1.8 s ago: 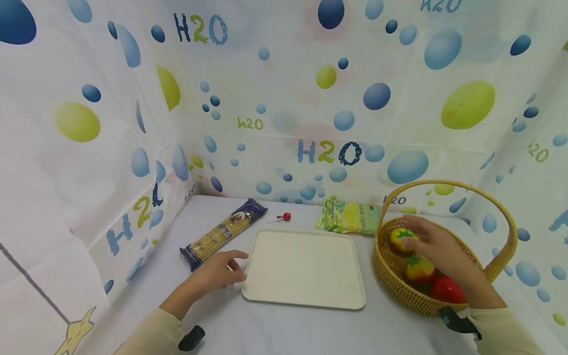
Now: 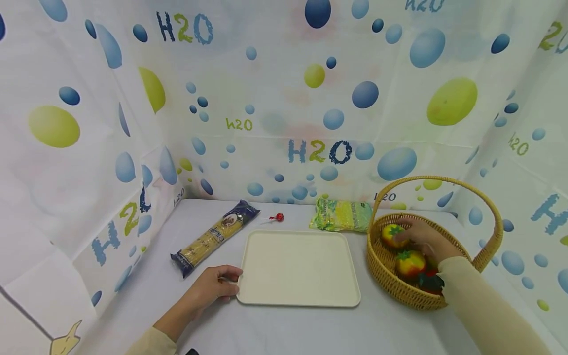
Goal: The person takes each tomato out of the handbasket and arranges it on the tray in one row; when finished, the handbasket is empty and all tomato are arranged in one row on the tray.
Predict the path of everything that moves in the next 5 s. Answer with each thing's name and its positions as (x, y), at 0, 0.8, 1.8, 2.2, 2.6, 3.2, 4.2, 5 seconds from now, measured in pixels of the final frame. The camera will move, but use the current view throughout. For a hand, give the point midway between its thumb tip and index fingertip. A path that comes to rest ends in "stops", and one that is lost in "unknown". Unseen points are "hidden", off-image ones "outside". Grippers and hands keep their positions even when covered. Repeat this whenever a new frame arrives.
yellow-red tomato: (395, 237) (399, 229) (397, 220) (381, 219) (345, 213) (295, 220) (262, 236) (257, 235)
right hand: (387, 232) (390, 225) (389, 213) (373, 210) (337, 206) (288, 215) (254, 230) (250, 229)

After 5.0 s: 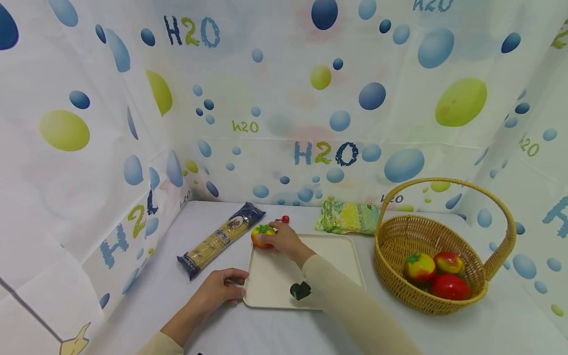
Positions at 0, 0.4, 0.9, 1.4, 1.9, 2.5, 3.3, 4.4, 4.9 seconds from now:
right hand: (257, 231) (258, 231) (259, 232) (263, 228) (304, 229) (396, 223) (428, 240) (410, 259) (411, 255)

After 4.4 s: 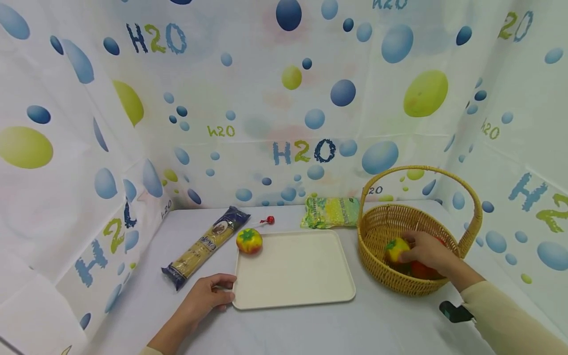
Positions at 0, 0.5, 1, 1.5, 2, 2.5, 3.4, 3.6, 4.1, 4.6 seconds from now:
yellow-red tomato: (398, 251) (397, 246) (400, 239) (401, 226) (388, 219) (355, 213) (295, 209) (288, 212) (279, 229) (276, 238)
right hand: (392, 247) (392, 243) (396, 235) (398, 222) (387, 214) (354, 210) (292, 207) (286, 209) (276, 225) (272, 234)

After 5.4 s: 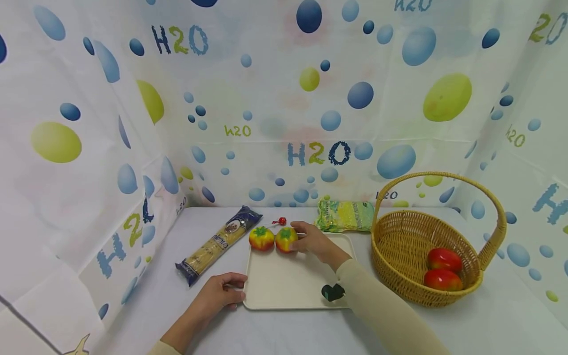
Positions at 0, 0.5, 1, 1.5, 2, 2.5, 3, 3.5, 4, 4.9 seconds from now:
right hand: (283, 235) (282, 235) (282, 234) (284, 233) (311, 229) (392, 221) (436, 229) (437, 236) (436, 226) (433, 237)

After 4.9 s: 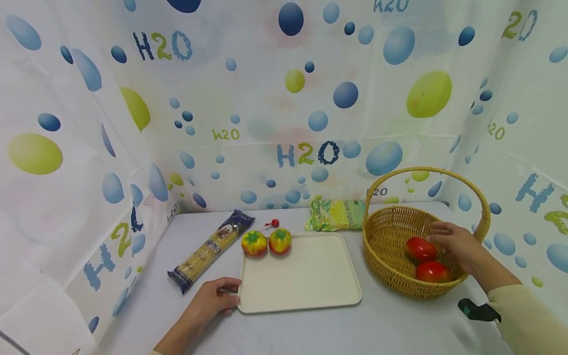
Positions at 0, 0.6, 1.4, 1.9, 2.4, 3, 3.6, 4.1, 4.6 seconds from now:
yellow-red tomato: (422, 249) (423, 249) (421, 239) (415, 227) (409, 223) (407, 227) (405, 226) (406, 225) (397, 225)
right hand: (422, 231) (413, 235) (414, 232) (414, 216) (409, 214) (407, 216) (403, 218) (402, 221) (396, 219)

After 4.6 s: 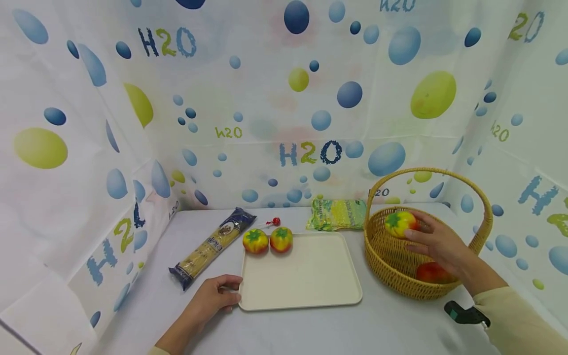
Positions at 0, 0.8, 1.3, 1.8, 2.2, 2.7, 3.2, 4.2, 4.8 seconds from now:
yellow-red tomato: (401, 225) (378, 220) (356, 214) (338, 216) (327, 224) (319, 225) (311, 231) (305, 237) (306, 237)
right hand: (398, 220) (376, 218) (350, 213) (333, 215) (319, 222) (312, 223) (304, 230) (298, 236) (299, 235)

